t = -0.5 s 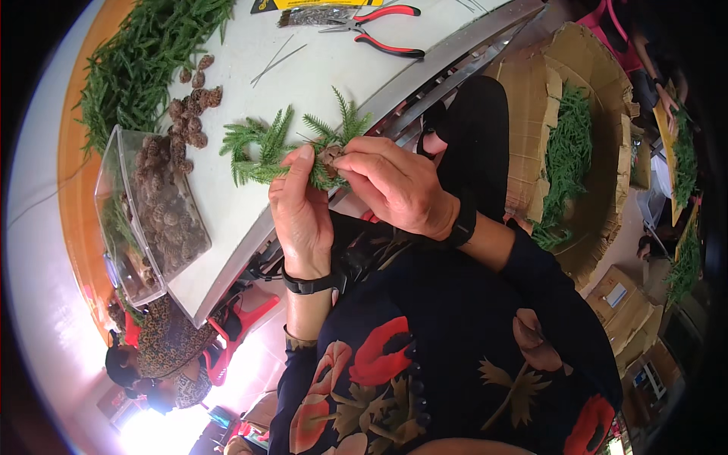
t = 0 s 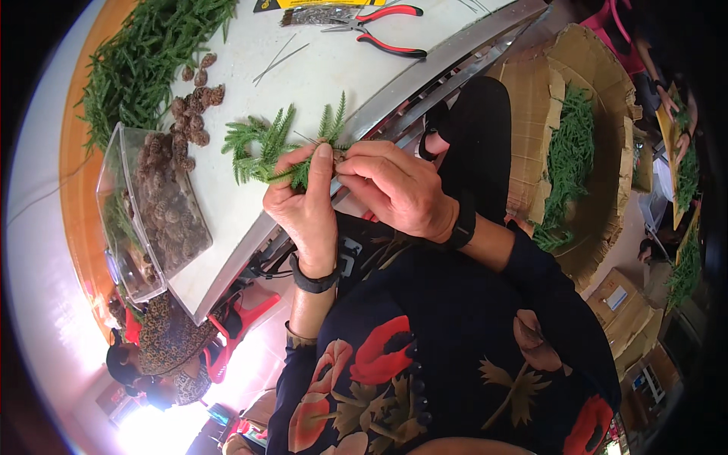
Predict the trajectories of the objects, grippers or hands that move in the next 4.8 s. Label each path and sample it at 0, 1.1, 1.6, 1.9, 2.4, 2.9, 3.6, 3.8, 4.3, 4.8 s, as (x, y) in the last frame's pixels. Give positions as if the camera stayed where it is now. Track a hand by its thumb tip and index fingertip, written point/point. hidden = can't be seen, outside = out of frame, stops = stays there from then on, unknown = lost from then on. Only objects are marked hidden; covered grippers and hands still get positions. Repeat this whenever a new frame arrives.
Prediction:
green pine sprig with wired pine cone: (323, 157) (359, 179) (357, 177) (356, 178) (357, 179) (334, 179) (317, 188) (324, 204) (331, 236) (327, 183)
red and black needle-nose pliers: (373, 28) (373, 28) (373, 28) (373, 28) (373, 28) (374, 23) (385, 18) (370, 110) (361, 158) (378, 162)
left hand: (320, 150)/(317, 147) (349, 163)/(359, 158) (343, 158)/(351, 155) (348, 159)/(354, 157) (357, 175)/(356, 167) (328, 168)/(330, 161) (300, 173)/(300, 162) (294, 175)/(303, 174) (292, 202)/(309, 204) (316, 171)/(313, 170)
right hand: (350, 178)/(346, 165) (354, 150)/(352, 150) (368, 148)/(364, 142) (370, 154)/(357, 152) (374, 168)/(370, 157) (399, 48)/(393, 5) (407, 38)/(401, 19) (401, 123)/(365, 104) (404, 155)/(348, 141) (423, 179)/(398, 157)

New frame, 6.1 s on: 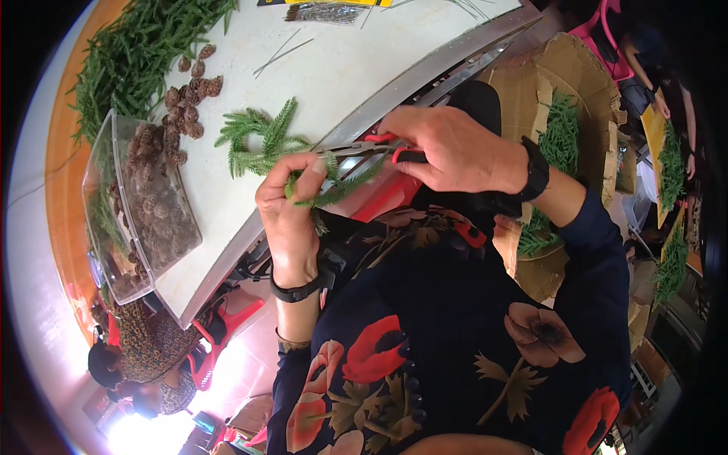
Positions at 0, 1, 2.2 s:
green pine sprig with wired pine cone: (331, 189) (352, 219) (338, 175)
left hand: (315, 169)/(316, 162) (324, 175)/(338, 169) (316, 140)/(325, 135)
right hand: (413, 174)/(391, 143) (411, 153)/(389, 130) (387, 166)/(375, 139)

